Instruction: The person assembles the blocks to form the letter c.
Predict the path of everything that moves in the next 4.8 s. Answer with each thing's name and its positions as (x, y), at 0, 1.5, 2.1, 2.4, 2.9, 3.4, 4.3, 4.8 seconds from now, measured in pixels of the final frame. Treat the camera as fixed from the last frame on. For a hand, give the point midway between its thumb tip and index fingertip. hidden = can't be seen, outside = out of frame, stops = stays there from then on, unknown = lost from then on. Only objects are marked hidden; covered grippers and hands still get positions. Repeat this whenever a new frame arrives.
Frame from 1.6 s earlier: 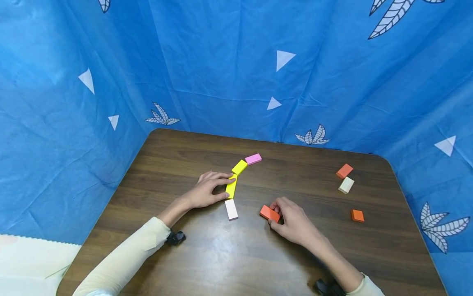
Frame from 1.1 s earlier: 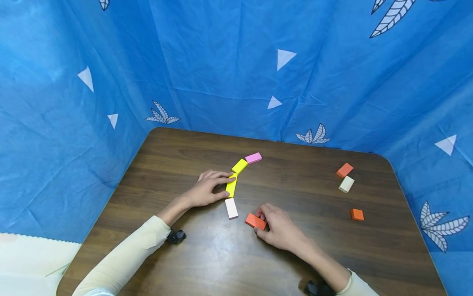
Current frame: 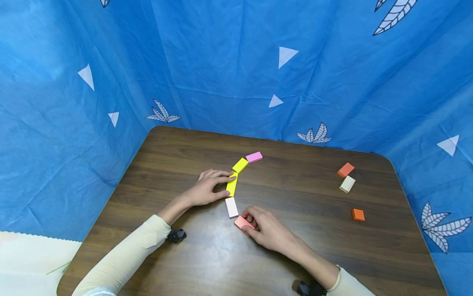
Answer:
coral rectangular block: (346, 169) (346, 169) (346, 169) (346, 169) (345, 170) (344, 167) (328, 162) (315, 162)
right hand: (241, 227) (290, 194) (326, 174) (338, 169) (351, 169) (350, 168) (332, 162) (318, 161)

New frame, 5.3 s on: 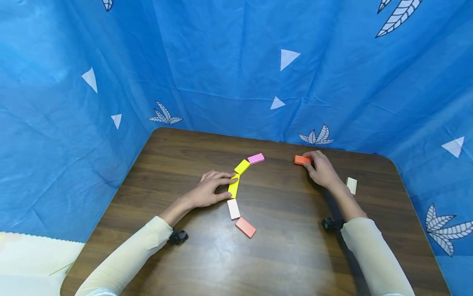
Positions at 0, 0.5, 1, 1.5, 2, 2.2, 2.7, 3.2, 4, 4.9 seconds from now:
coral rectangular block: (302, 160) (293, 159) (284, 159) (278, 158) (275, 157) stops
right hand: (306, 160) (296, 159) (287, 158) (280, 158) (277, 157) (276, 157) (274, 157) (273, 157) (298, 160) (358, 189)

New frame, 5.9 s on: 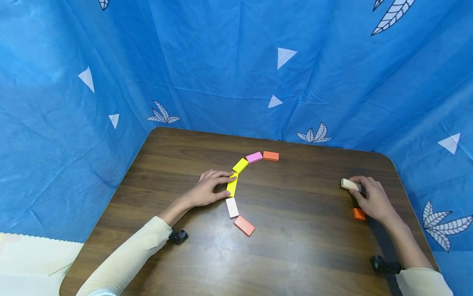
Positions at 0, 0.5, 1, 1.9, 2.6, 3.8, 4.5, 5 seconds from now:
cream rectangular block: (350, 185) (341, 186) (325, 190) (302, 203) (283, 217) (265, 231) stops
right hand: (354, 186) (343, 188) (328, 192) (301, 207) (281, 222) (264, 236) (263, 236) (271, 231)

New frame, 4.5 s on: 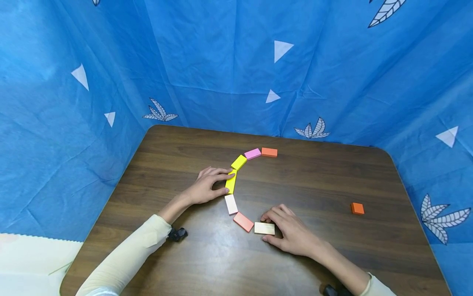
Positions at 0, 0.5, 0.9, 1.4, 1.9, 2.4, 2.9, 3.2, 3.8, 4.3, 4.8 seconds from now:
small orange square block: (358, 209) (358, 209) (358, 209) (358, 209) (358, 209) (356, 208) (349, 207) (337, 207) (315, 208) (301, 213) (289, 220)
right hand: (262, 233) (270, 228) (291, 220) (331, 209) (357, 208) (356, 210) (349, 210) (336, 210) (315, 212) (301, 217) (287, 226)

